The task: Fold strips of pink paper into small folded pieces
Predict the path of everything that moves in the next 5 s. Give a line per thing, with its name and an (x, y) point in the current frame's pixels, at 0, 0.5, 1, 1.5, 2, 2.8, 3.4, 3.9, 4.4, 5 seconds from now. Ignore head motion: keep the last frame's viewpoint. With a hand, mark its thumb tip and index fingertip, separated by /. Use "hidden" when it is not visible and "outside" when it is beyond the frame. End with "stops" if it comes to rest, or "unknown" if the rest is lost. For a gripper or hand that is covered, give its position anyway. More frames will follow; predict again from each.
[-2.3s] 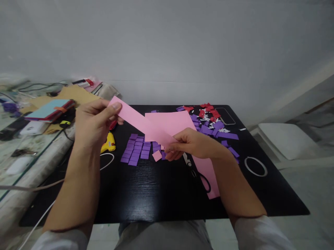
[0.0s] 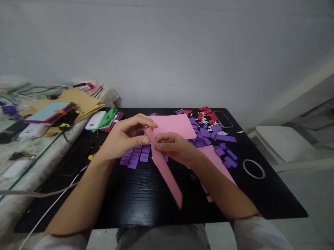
pink paper strip: (163, 165) (148, 153) (154, 153) (148, 145) (147, 151) (143, 155) stops
left hand: (152, 139)/(155, 128) (159, 135)/(153, 136) (162, 132)/(160, 134) (166, 133)/(160, 134) (163, 131)/(161, 132) (162, 131)/(160, 132) (159, 131)/(159, 133) (161, 134)/(157, 136) stops
right hand: (155, 147)/(154, 146) (160, 133)/(165, 128) (164, 130)/(167, 128) (167, 127)/(166, 127) (164, 130)/(164, 129) (163, 133)/(163, 130) (163, 135)/(163, 131) (164, 138)/(163, 135) (163, 137)/(162, 133) (162, 138)/(163, 132)

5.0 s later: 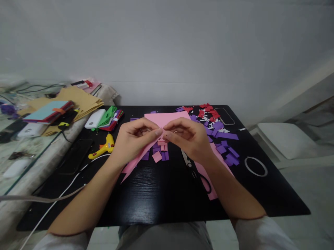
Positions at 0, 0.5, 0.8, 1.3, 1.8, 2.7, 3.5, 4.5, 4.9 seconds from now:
pink paper strip: (143, 153) (147, 152) (157, 139) (163, 133) (164, 131) (164, 125) (162, 134) (161, 135) (172, 147)
left hand: (162, 131)/(158, 132) (161, 131)/(159, 132) (165, 131)/(164, 131) (166, 134)/(164, 134) (164, 132)/(161, 134) (155, 132)/(151, 134) (155, 125)/(150, 119) (157, 123)/(151, 123) (163, 130)/(159, 129)
right hand: (162, 136)/(164, 130) (162, 135)/(163, 136) (167, 128)/(170, 128) (164, 132)/(167, 128) (173, 122)/(174, 124) (181, 116)/(182, 118) (160, 129)/(155, 140) (160, 129)/(160, 136) (162, 127)/(163, 129)

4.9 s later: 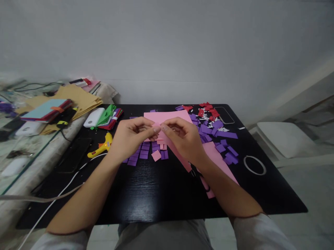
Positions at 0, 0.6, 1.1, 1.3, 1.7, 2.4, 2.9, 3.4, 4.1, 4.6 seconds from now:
pink paper strip: (171, 146) (174, 151) (173, 153) (171, 152) (176, 154) (175, 152) (171, 147) (168, 141) (160, 133) (159, 132)
left hand: (162, 129)/(158, 128) (166, 130)/(162, 132) (164, 131)/(162, 129) (164, 131)/(161, 123) (165, 134)/(161, 124) (164, 130)/(160, 130) (164, 130)/(159, 130) (157, 125)/(155, 126) (159, 128)/(157, 125) (155, 125)/(153, 125)

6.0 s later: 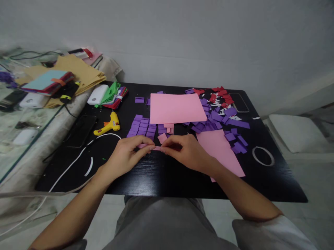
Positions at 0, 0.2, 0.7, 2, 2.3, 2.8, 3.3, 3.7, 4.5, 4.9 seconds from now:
pink paper strip: (158, 149) (160, 149) (166, 153) (167, 152) (166, 151) (166, 151) (167, 149) (165, 149) (161, 150) (165, 148)
left hand: (153, 146)/(154, 147) (152, 147)/(152, 147) (161, 152)/(162, 153) (162, 151)/(163, 152) (163, 150)/(163, 152) (164, 149)/(165, 151) (163, 148)/(164, 150) (164, 148)/(165, 150) (165, 149)/(165, 151) (163, 147)/(163, 150)
right hand: (160, 149)/(160, 150) (165, 151)/(164, 152) (167, 153)/(166, 155) (170, 152)/(169, 154) (169, 152)/(167, 154) (168, 151)/(167, 152) (169, 149)/(168, 150) (169, 149)/(168, 150) (169, 149)/(168, 151) (173, 147)/(173, 148)

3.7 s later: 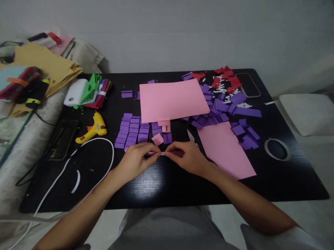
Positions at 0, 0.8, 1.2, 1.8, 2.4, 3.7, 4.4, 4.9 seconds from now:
pink paper strip: (161, 153) (156, 155) (161, 152) (161, 151) (156, 147) (161, 155) (161, 156) (175, 157)
left hand: (159, 153)/(161, 154) (161, 154)/(162, 156) (158, 152)/(159, 155) (155, 151)/(155, 155) (140, 149)/(141, 151) (151, 148)/(150, 150) (142, 149)/(140, 150) (167, 142)/(166, 139)
right hand: (165, 154)/(165, 155) (166, 154)/(164, 155) (170, 150)/(170, 151) (168, 148)/(169, 149) (173, 141)/(174, 141) (160, 156)/(160, 157) (161, 157)/(162, 159) (166, 143)/(165, 146)

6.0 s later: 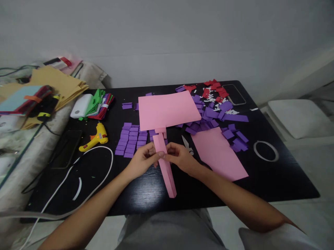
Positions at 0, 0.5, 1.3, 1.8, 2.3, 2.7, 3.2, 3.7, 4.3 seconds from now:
pink paper strip: (164, 163) (162, 161) (157, 155) (157, 158) (152, 150) (167, 150) (164, 152) (161, 149) (163, 147)
left hand: (165, 152)/(162, 153) (161, 150)/(157, 151) (158, 145)/(155, 147) (157, 144)/(153, 141) (141, 145)/(142, 148) (161, 158)/(161, 160) (163, 155)/(162, 156) (160, 152)/(158, 156) (159, 151)/(156, 146)
right hand: (159, 157)/(165, 154) (158, 162)/(162, 156) (158, 166)/(155, 165) (163, 173)/(152, 169) (170, 147)/(166, 143) (171, 140)/(168, 142) (165, 148)/(163, 147) (167, 148)/(166, 143) (170, 141)/(170, 141)

